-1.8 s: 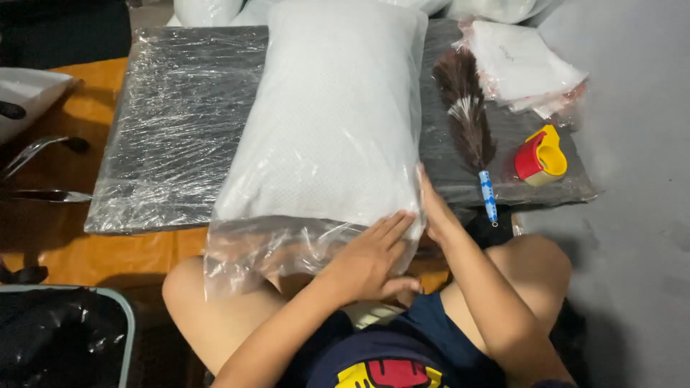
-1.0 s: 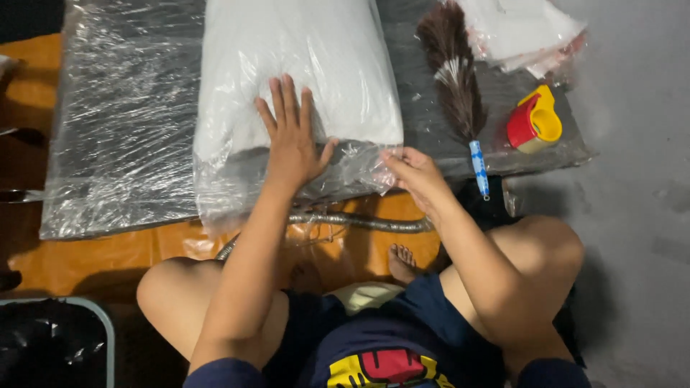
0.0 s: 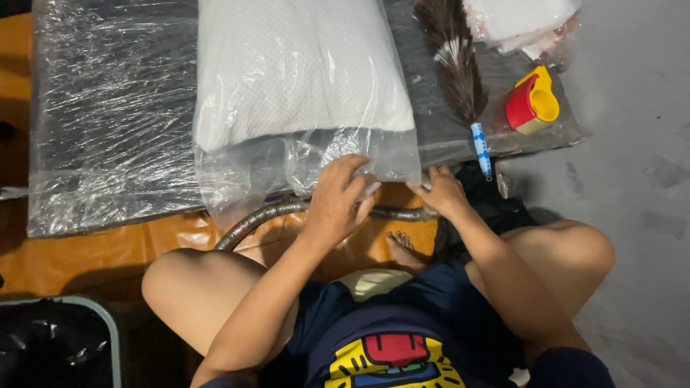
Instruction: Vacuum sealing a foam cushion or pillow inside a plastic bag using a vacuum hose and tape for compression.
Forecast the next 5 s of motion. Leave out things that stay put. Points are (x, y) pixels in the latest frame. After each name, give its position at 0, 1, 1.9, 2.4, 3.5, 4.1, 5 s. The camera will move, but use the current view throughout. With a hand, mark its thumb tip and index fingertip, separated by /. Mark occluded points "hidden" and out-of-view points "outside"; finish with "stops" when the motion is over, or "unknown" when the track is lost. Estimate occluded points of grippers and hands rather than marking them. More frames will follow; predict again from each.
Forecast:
white pillow in clear plastic bag: (300, 65) (296, 53) (289, 59) (288, 61) (286, 61) (282, 61) (275, 61)
vacuum hose with gray nozzle: (429, 199) (436, 178) (428, 173) (432, 190) (419, 188) (400, 184) (397, 198)
left hand: (377, 188)/(373, 177) (390, 177)/(384, 173) (405, 218)/(388, 210) (384, 181)/(389, 194) (391, 191)/(385, 191) (405, 211)/(394, 198) (376, 169)/(390, 181)
right hand: (413, 186)/(431, 174) (391, 189)/(420, 177) (402, 184)/(418, 171) (427, 195)/(424, 184) (404, 189)/(408, 160) (397, 173)/(403, 166) (405, 183)/(387, 180)

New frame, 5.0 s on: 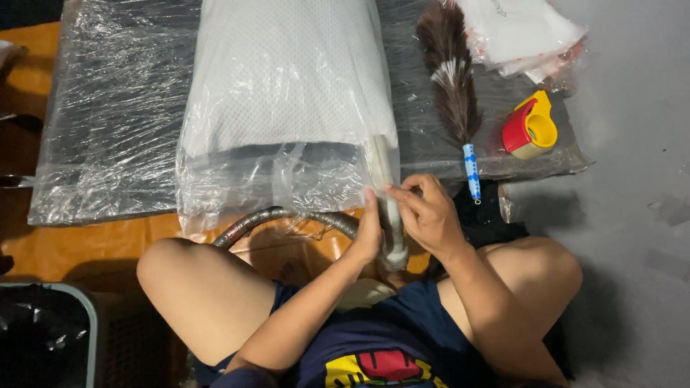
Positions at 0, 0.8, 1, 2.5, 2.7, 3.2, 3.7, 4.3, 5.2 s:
white pillow in clear plastic bag: (289, 73) (295, 76) (294, 75) (302, 72) (303, 72) (305, 73) (311, 71) (309, 73) (310, 80)
left hand: (375, 179)/(390, 193) (372, 184)/(399, 218) (378, 184)/(398, 218) (356, 205)/(360, 210) (318, 176)/(306, 179) (264, 165)/(285, 160) (282, 158)/(299, 193) (387, 237)/(377, 214) (385, 219)/(373, 207)
right hand: (402, 195)/(385, 190) (386, 140)/(367, 158) (369, 149)/(356, 164) (350, 184)/(356, 175) (353, 182)/(358, 175) (359, 190)/(360, 180) (372, 151)/(371, 172) (366, 162)/(371, 170) (362, 175)/(372, 178)

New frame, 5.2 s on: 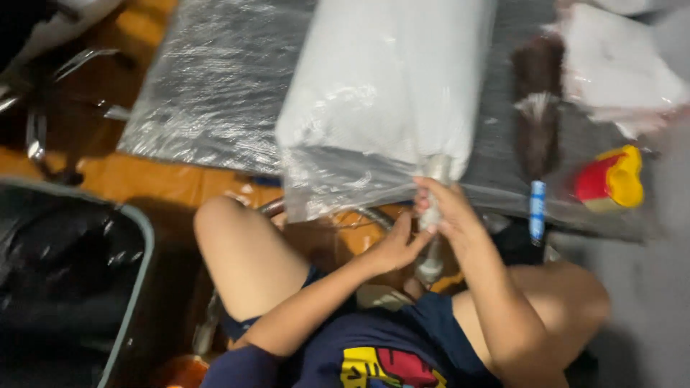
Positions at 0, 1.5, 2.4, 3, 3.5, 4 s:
white pillow in clear plastic bag: (390, 78) (366, 132) (400, 54) (395, 72) (414, 70) (414, 71)
vacuum hose with gray nozzle: (432, 216) (448, 205) (440, 220) (446, 232) (454, 229) (458, 229)
left hand: (433, 227)/(420, 213) outside unknown
right hand: (416, 180)/(424, 185) (436, 160)/(440, 170) (424, 181)/(432, 184) (430, 196)/(432, 193) (436, 193)/(435, 195) (437, 197)/(436, 201)

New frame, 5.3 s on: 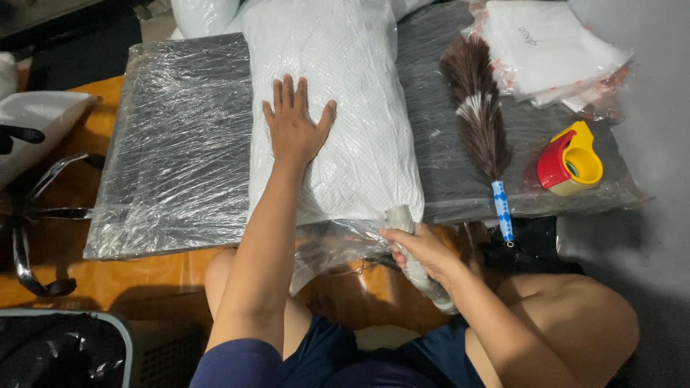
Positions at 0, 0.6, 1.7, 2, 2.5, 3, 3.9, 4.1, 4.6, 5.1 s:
right hand: (383, 233)/(391, 241) (381, 234)/(391, 243) (379, 247)/(381, 245) (380, 245)/(386, 247) (375, 240)/(386, 245) stops

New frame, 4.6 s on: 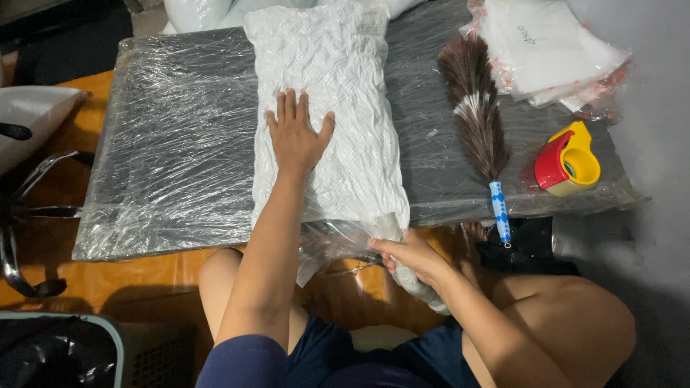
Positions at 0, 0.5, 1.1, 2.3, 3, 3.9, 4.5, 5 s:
white pillow in clear plastic bag: (326, 121) (325, 120) (326, 121) (333, 122) (334, 138) (322, 129) (326, 133) (326, 140)
right hand: (372, 244)/(382, 248) (372, 243)/(382, 248) (371, 243)/(381, 249) (373, 244)/(384, 248) (376, 250)/(386, 252) (370, 251)/(380, 263) (369, 253)/(374, 261) (370, 253)/(373, 258)

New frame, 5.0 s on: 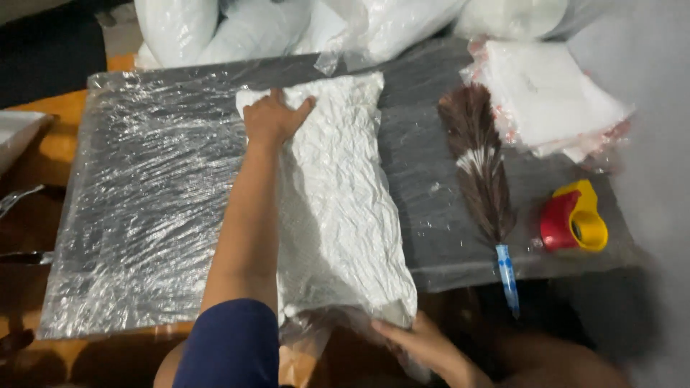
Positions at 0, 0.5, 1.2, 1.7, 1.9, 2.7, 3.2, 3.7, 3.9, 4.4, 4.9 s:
left hand: (313, 103)/(276, 97) (302, 220)/(265, 187) (326, 230)/(273, 194) (339, 233)/(284, 191) (344, 239)/(283, 191) (338, 229)/(283, 187) stops
right hand: (378, 329)/(381, 330) (374, 325)/(383, 335) (372, 323)/(385, 331) (380, 326)/(384, 333) (382, 322)/(388, 331) (378, 319)/(382, 325) (368, 323)/(376, 335) (364, 334)/(382, 334) (365, 330)/(385, 329) (370, 336)/(371, 337) (364, 336)/(381, 341)

